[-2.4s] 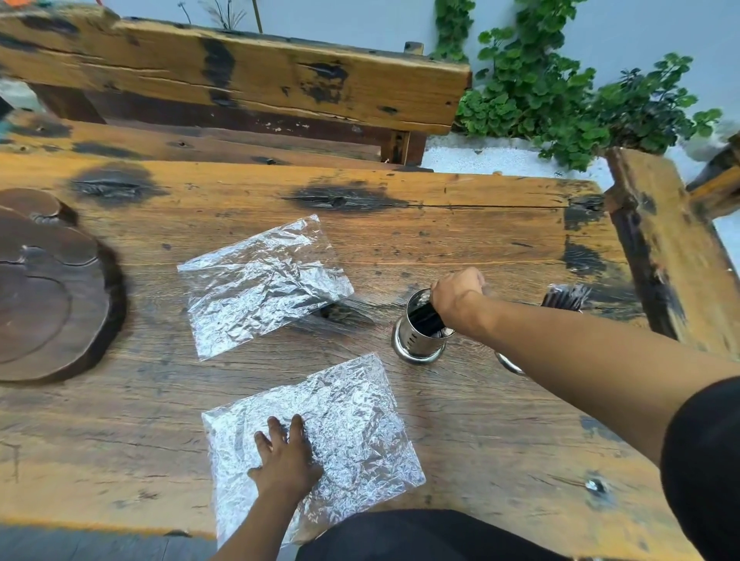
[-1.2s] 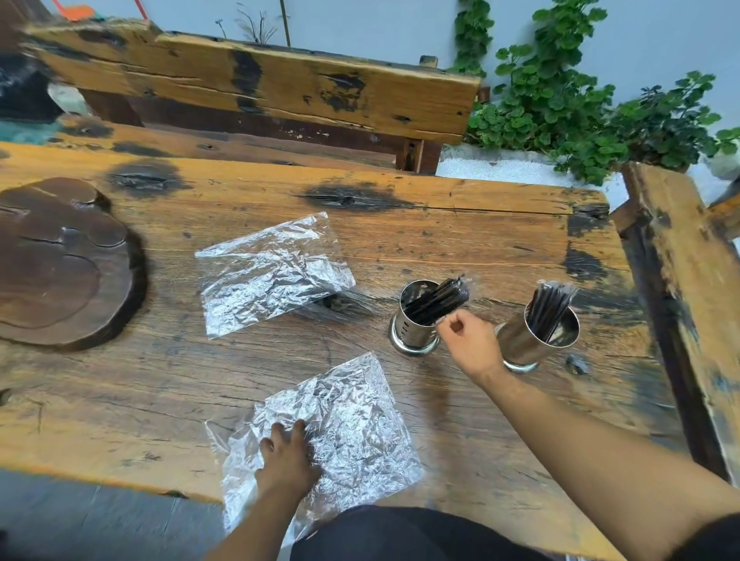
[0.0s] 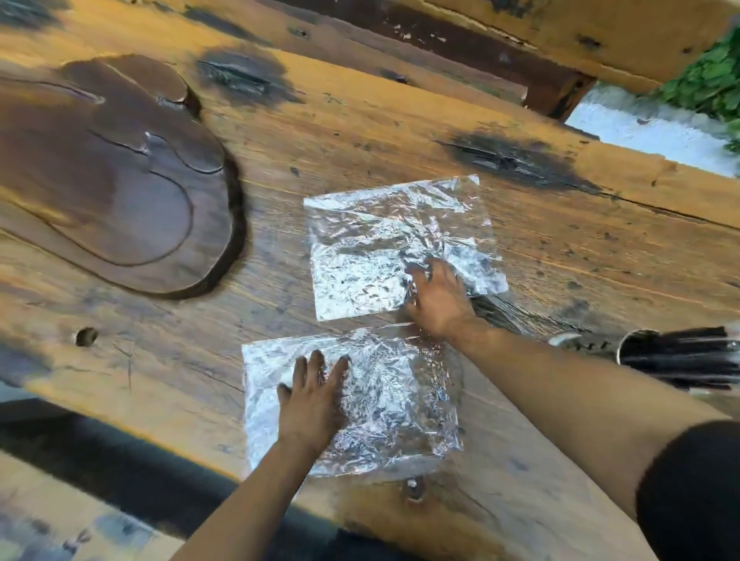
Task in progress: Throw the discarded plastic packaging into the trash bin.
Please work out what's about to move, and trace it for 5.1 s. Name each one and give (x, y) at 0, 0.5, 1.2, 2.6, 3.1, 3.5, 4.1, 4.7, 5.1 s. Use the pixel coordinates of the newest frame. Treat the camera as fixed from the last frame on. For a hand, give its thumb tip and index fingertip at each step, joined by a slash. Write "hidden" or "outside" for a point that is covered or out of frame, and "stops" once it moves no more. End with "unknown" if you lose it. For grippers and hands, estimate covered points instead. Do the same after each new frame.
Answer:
clear plastic wrapper: (353, 403) (352, 402) (357, 438) outside outside outside outside outside outside
clear plastic wrapper: (402, 246) (397, 247) (457, 388) outside outside outside outside outside outside
left hand: (340, 412)/(342, 354) (334, 401)/(345, 347) (343, 442)/(349, 407) outside outside outside outside outside outside/(617, 552)
right hand: (406, 306)/(411, 264) (381, 276)/(386, 232) (459, 390)/(461, 384) outside outside outside outside outside outside

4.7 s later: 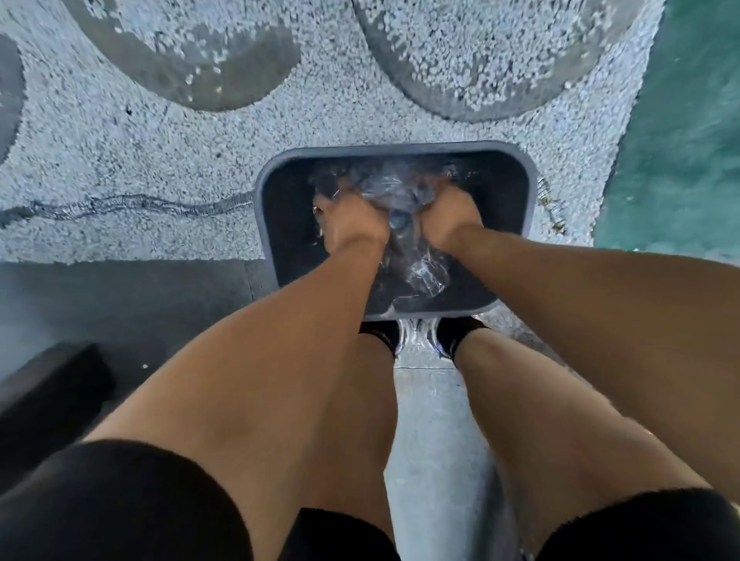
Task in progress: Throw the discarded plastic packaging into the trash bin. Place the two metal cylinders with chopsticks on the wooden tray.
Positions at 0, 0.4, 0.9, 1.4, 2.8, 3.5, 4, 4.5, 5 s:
clear plastic wrapper: (416, 226) (406, 213) (415, 226) (415, 226) hidden hidden hidden hidden hidden
left hand: (373, 210)/(346, 190) (362, 200)/(339, 186) (365, 271)/(356, 288) unknown
right hand: (426, 207)/(425, 201) (414, 205)/(422, 188) (468, 272)/(464, 275) unknown

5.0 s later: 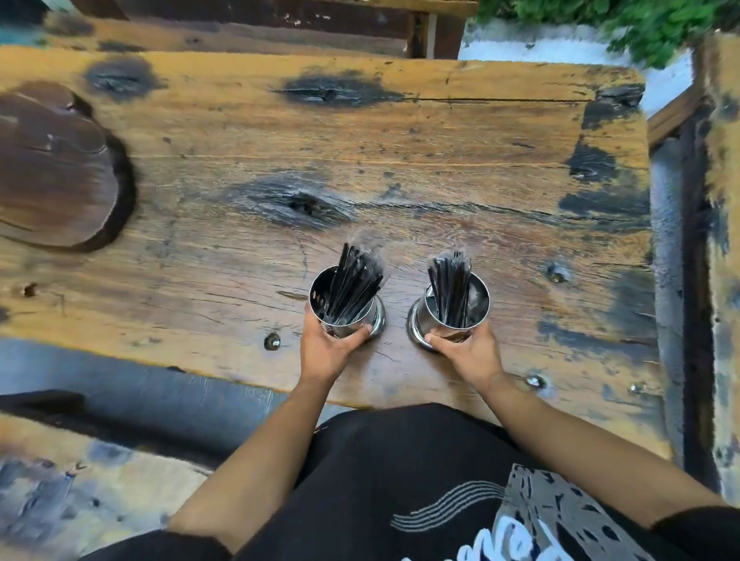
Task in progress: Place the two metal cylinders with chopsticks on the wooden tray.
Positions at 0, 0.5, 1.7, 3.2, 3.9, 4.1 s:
perforated metal cylinder: (347, 307) (251, 374) (17, 341) outside outside outside
metal cylinder with chopsticks: (450, 310) (358, 352) (107, 312) outside outside outside
bundle of black chopsticks: (353, 283) (228, 364) outside outside outside outside
left hand: (371, 334)/(335, 304) (283, 387)/(235, 367) (32, 349)/(5, 339) outside outside outside
right hand: (422, 340)/(450, 317) (348, 385)/(370, 340) (98, 344)/(140, 318) outside outside outside

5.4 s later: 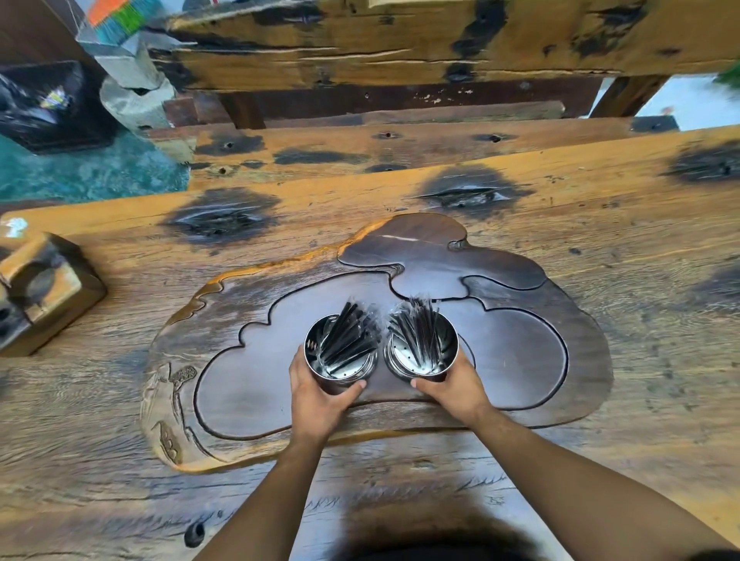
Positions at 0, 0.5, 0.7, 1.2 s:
left hand: (365, 386)/(312, 350) (348, 453)/(326, 431) (354, 494)/(337, 473) outside
right hand: (411, 389)/(435, 342) (468, 449)/(468, 419) (465, 484)/(468, 455) outside/(484, 560)

